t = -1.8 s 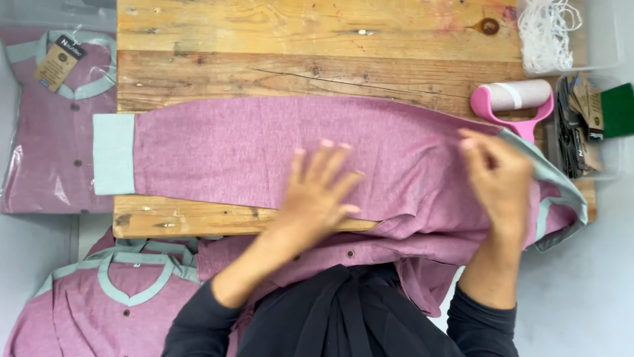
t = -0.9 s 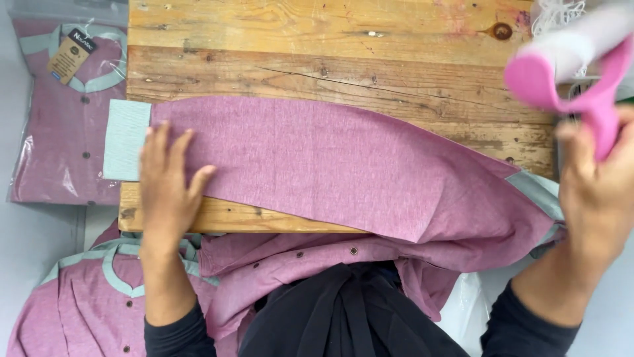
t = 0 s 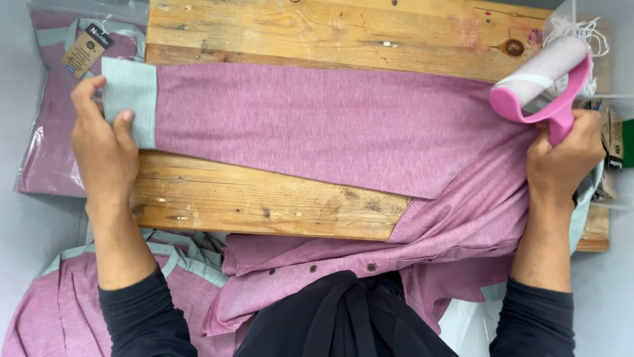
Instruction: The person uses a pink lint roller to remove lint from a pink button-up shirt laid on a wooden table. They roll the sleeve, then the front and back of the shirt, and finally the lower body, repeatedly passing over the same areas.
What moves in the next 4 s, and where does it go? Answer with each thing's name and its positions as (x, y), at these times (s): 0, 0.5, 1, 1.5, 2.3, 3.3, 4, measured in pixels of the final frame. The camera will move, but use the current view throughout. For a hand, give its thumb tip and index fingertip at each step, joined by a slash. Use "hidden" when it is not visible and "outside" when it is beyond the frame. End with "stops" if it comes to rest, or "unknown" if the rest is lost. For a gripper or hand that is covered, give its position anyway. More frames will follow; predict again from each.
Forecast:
pink button-up shirt with gray trim: (406, 169) (396, 167) (380, 181) (380, 173) (395, 170) (379, 166) (400, 174)
pink lint roller: (545, 89) (381, 85) (277, 132) (320, 100) (497, 122) (262, 74) (500, 116)
left hand: (125, 114)/(106, 84) (115, 71)/(85, 51) (128, 66)/(120, 83) (117, 62)/(116, 80) (128, 67)/(117, 83) (118, 72)/(121, 76) (115, 69)/(113, 68)
right hand: (557, 131)/(568, 126) (397, 106)/(412, 86) (310, 136)/(293, 128) (357, 112)/(340, 95) (533, 126)/(523, 105) (299, 77)/(282, 63) (537, 116)/(524, 102)

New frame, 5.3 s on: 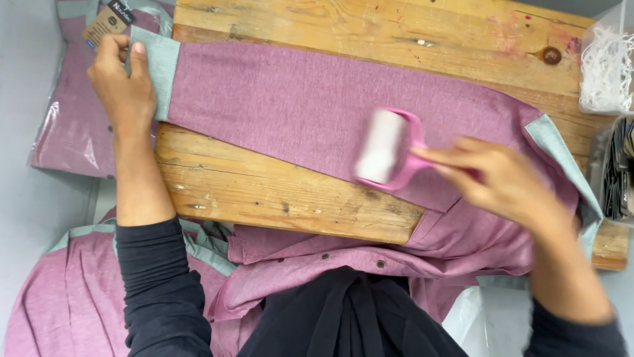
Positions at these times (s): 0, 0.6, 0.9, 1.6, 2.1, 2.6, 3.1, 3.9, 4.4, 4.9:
pink button-up shirt with gray trim: (421, 186) (401, 189) (419, 182) (421, 176) (398, 179) (418, 195) (427, 185) (426, 188) (417, 188) (432, 172)
pink lint roller: (398, 151) (277, 111) (383, 142) (213, 97) (451, 184) (333, 140) (419, 111) (426, 105) (510, 129) (218, 85)
left hand: (136, 44)/(137, 52) (134, 40)/(132, 56) (131, 42)/(128, 55) (125, 48)/(129, 46) (118, 48)/(125, 50) (117, 51)/(121, 49) (117, 46)/(118, 47) (114, 52)/(115, 55) (110, 57)/(110, 56) (117, 50)/(118, 51)
right hand: (438, 170)/(415, 151) (317, 109)/(289, 109) (422, 160)/(399, 142) (247, 117)/(227, 97) (500, 205)/(466, 180) (374, 153)/(348, 143) (460, 136)/(438, 110) (462, 119)/(445, 105) (549, 135)/(534, 115) (255, 104)/(236, 82)

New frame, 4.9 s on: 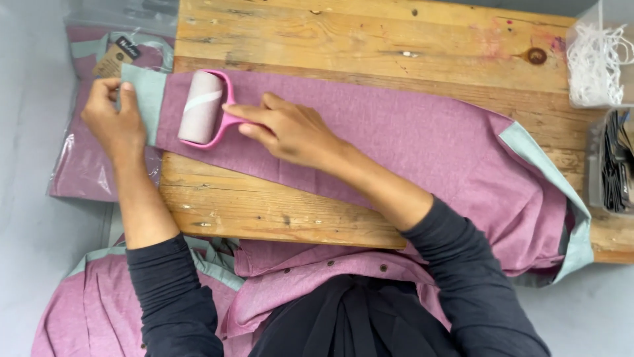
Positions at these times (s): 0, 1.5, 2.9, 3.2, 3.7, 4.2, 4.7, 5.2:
pink button-up shirt with gray trim: (421, 178) (433, 191) (378, 227) (378, 227) (347, 239) (377, 219) (369, 133) (373, 142)
pink lint roller: (214, 111) (315, 169) outside outside stops
right hand: (248, 126)/(230, 108) (355, 183)/(333, 163) outside outside (498, 263)/(502, 250) outside (580, 11)/(594, 9) (468, 250)/(459, 246)

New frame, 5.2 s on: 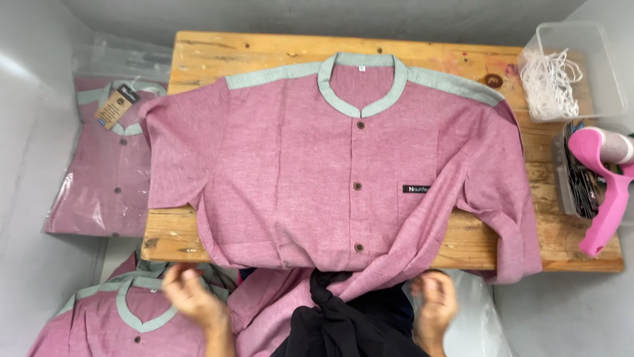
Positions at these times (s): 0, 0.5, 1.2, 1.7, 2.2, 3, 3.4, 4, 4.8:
pink button-up shirt with gray trim: (337, 183) (343, 188) (339, 212) (336, 218) (336, 216) (349, 215) (349, 224) (346, 222) (342, 224)
pink lint roller: (607, 169) (607, 169) (607, 169) (607, 169) (563, 175) (208, 126) (149, 230) (339, 137) (399, 154)
left hand: (184, 275)/(176, 271) (224, 273)/(225, 275) (174, 278)/(170, 279) (147, 277)/(136, 275) (207, 120)/(199, 105) (219, 103)/(202, 113) (215, 100)/(204, 113) (220, 108)/(204, 117) (220, 110)/(201, 122)
right hand: (433, 286)/(426, 283) (440, 282)/(431, 286) (543, 308)/(570, 315) (485, 246)/(485, 230) (602, 204)/(590, 214) (268, 139)/(259, 113) (343, 231)/(336, 199) (418, 143)/(407, 124) (436, 177)/(435, 151)

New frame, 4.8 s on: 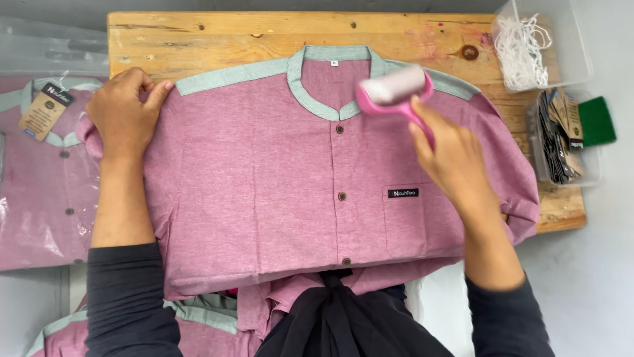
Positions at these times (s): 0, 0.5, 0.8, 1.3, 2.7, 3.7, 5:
pink button-up shirt with gray trim: (322, 193) (322, 191) (319, 188) (317, 190) (315, 189) (312, 190) (309, 193)
pink lint roller: (398, 97) (446, 107) (440, 101) (436, 155) (456, 176) (469, 211) (299, 165)
left hand: (171, 80)/(150, 97) (169, 77)/(148, 94) (168, 77)/(145, 93) (167, 77)/(145, 94) (165, 76)/(141, 93) (162, 78)/(139, 92) (152, 78)/(134, 90)
right hand: (418, 131)/(414, 105) (463, 129)/(456, 113) (455, 129)/(452, 109) (452, 184)/(447, 160) (474, 214)/(470, 183) (494, 245)/(484, 213) (338, 178)/(318, 156)

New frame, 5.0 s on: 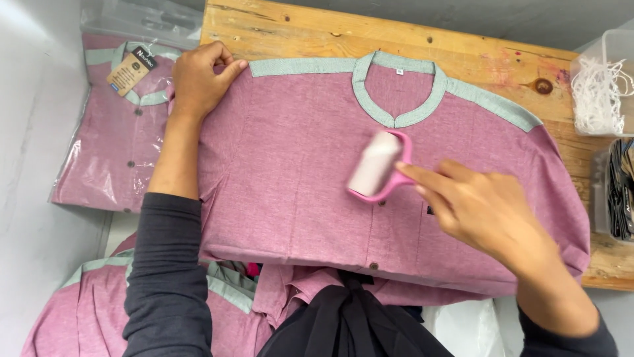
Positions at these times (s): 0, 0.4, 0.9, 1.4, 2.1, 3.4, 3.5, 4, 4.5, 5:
pink lint roller: (386, 169) (301, 66) (516, 118) (418, 147) (415, 207) (381, 229) (382, 229) (244, 214) (320, 169) (379, 197)
left hand: (247, 62)/(230, 70) (239, 61)/(222, 71) (235, 63)/(216, 73) (236, 57)/(216, 69) (235, 55)/(214, 64) (180, 196)/(190, 180) (176, 185)/(191, 171) (178, 164)/(191, 164) (205, 177)/(191, 167) (203, 168)/(173, 163)
right hand: (416, 190)/(398, 164) (327, 86)/(315, 64) (561, 128)/(542, 115) (458, 166)/(444, 147) (456, 224)/(443, 206) (414, 247)/(397, 233) (415, 246)/(399, 234) (284, 228)/(264, 213) (351, 188)/(334, 164) (412, 220)/(391, 192)

